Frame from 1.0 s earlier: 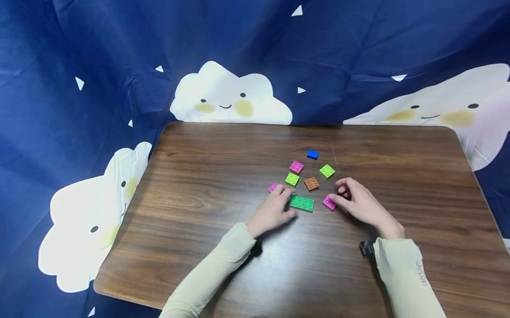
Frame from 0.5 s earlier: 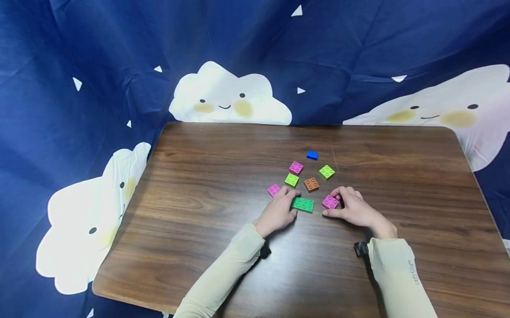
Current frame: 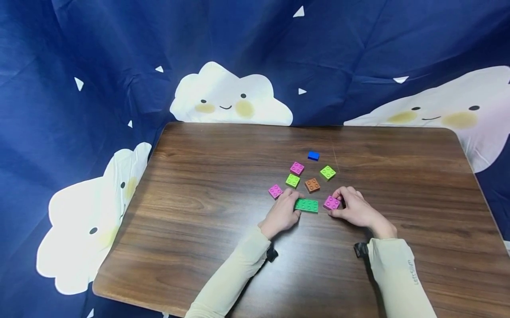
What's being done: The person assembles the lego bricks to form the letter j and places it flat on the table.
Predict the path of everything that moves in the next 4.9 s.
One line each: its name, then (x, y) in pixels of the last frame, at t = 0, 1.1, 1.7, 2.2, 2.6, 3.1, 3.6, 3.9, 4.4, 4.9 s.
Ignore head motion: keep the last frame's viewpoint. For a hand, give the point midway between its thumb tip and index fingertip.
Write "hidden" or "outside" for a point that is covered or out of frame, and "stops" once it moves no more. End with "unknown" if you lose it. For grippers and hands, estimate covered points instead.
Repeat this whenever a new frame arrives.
left hand: (306, 204) (313, 204) (313, 204) (313, 204) (313, 204) (313, 204) (313, 204) (313, 203) (288, 188) (282, 192)
right hand: (338, 206) (338, 200) (330, 202) (328, 203) (324, 202) stops

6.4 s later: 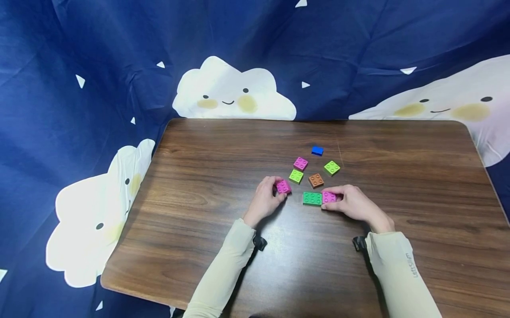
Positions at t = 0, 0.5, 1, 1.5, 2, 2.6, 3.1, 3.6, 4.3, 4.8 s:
pink square lego brick: (283, 186) (290, 189) (299, 194) (302, 195) stops
left hand: (290, 188) (297, 191) (306, 195) (310, 196) (311, 196) (312, 196) stops
right hand: (328, 199) (328, 199) (328, 199) (328, 198) (328, 199) (328, 199) (328, 199) (329, 196) (342, 169) (337, 171)

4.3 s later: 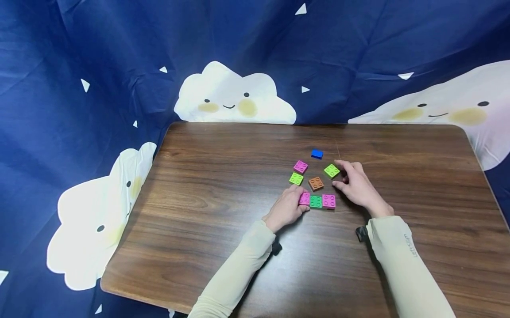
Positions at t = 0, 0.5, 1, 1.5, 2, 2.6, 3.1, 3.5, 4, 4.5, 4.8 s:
lime green square lego brick: (331, 170) (331, 173) (337, 177) (338, 177) (343, 177) (341, 185) (335, 194) (333, 196) stops
right hand: (342, 172) (337, 174) (341, 178) (344, 178) (348, 178) (347, 186) (340, 195) (337, 198) stops

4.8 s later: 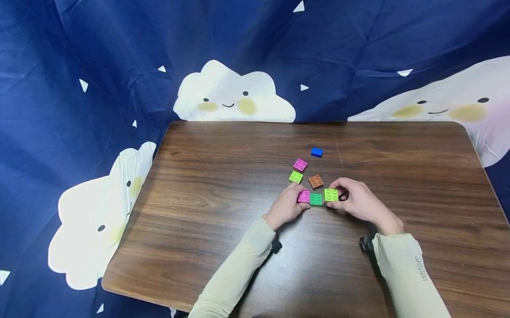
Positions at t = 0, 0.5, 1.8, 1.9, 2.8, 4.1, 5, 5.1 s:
right hand: (335, 197) (333, 197) (334, 196) (334, 196) (334, 196) (332, 198) (333, 192) (336, 185)

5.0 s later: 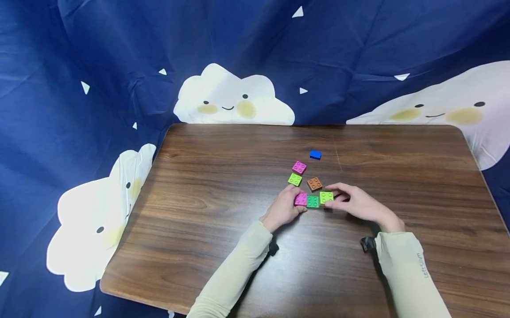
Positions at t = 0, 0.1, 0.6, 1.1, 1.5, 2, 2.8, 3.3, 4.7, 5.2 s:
brown square lego brick: (315, 184) (315, 184) (315, 184) (314, 184) (317, 184) (318, 183) (330, 175) (336, 176) (331, 194) (329, 195)
right hand: (332, 194) (335, 187) (327, 179) (322, 182) (325, 185) (326, 184) (334, 175) (339, 177) (337, 195) (334, 197)

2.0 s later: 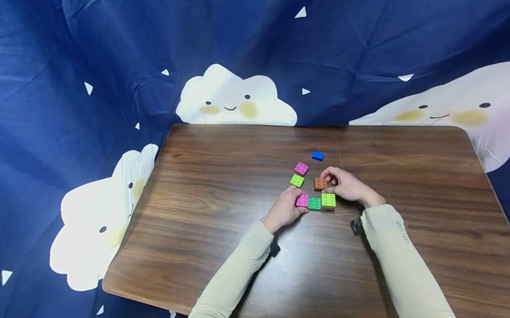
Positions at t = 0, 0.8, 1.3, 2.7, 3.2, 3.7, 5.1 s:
brown square lego brick: (320, 184) (332, 176) (338, 177) (334, 195) stops
right hand: (328, 185) (337, 176) (342, 178) (340, 196) (337, 198) stops

